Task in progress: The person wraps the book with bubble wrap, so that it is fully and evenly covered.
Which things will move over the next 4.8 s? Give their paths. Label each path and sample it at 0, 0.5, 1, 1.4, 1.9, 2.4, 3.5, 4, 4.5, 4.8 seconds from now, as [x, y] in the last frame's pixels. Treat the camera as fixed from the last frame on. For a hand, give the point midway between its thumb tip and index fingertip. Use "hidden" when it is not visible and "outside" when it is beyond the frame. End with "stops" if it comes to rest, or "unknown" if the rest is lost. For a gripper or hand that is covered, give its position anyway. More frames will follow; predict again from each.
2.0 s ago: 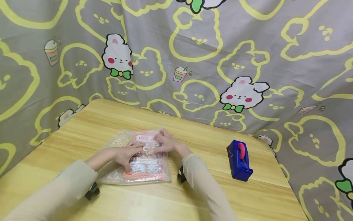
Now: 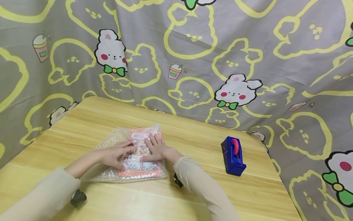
clear bubble wrap sheet: [130, 156] [126, 156] [125, 155] [126, 156] [129, 155] [138, 155] [143, 155] stops
left hand: [129, 159] [110, 158] [107, 155] [97, 139] [113, 139] [132, 140] [141, 153] [142, 151] [143, 155] [144, 156]

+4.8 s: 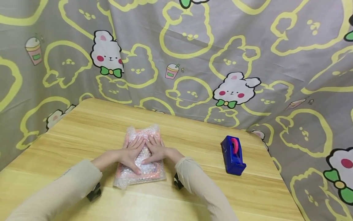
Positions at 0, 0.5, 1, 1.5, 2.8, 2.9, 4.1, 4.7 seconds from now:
right hand: [143, 150] [147, 154] [148, 158] [149, 159] [181, 169] [183, 169] [249, 149] [250, 153]

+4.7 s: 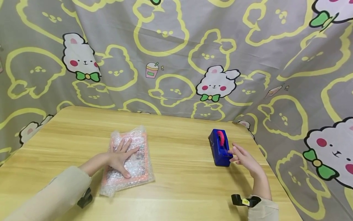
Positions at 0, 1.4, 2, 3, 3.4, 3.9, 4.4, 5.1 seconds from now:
right hand: [234, 145] [231, 145] [228, 147] [233, 150] [231, 150] [224, 153] [224, 149] [226, 150]

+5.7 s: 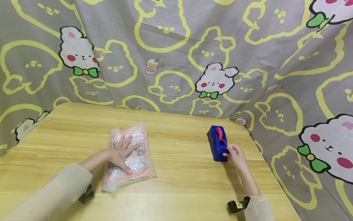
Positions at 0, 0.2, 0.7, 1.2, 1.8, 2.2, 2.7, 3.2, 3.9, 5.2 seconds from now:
strip of clear tape: [226, 144] [226, 145] [227, 147] [228, 156] [227, 153] [227, 152] [227, 152] [226, 152] [227, 152] [206, 151]
right hand: [229, 149] [230, 150] [233, 156] [231, 164] [232, 153] [228, 151] [226, 152] [226, 152] [227, 152] [207, 143]

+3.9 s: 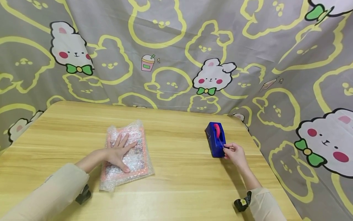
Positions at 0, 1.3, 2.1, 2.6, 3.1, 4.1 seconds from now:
strip of clear tape: [224, 149] [204, 148] [148, 155] [137, 159] stops
right hand: [225, 149] [205, 140] [158, 140] [148, 144] [146, 144] [137, 157]

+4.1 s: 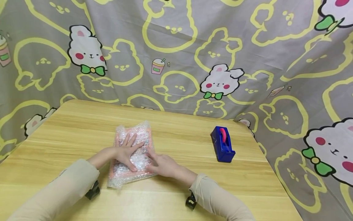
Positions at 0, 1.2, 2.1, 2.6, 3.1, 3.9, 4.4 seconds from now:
right hand: [145, 157] [139, 167] [142, 164] [141, 163] [140, 165] stops

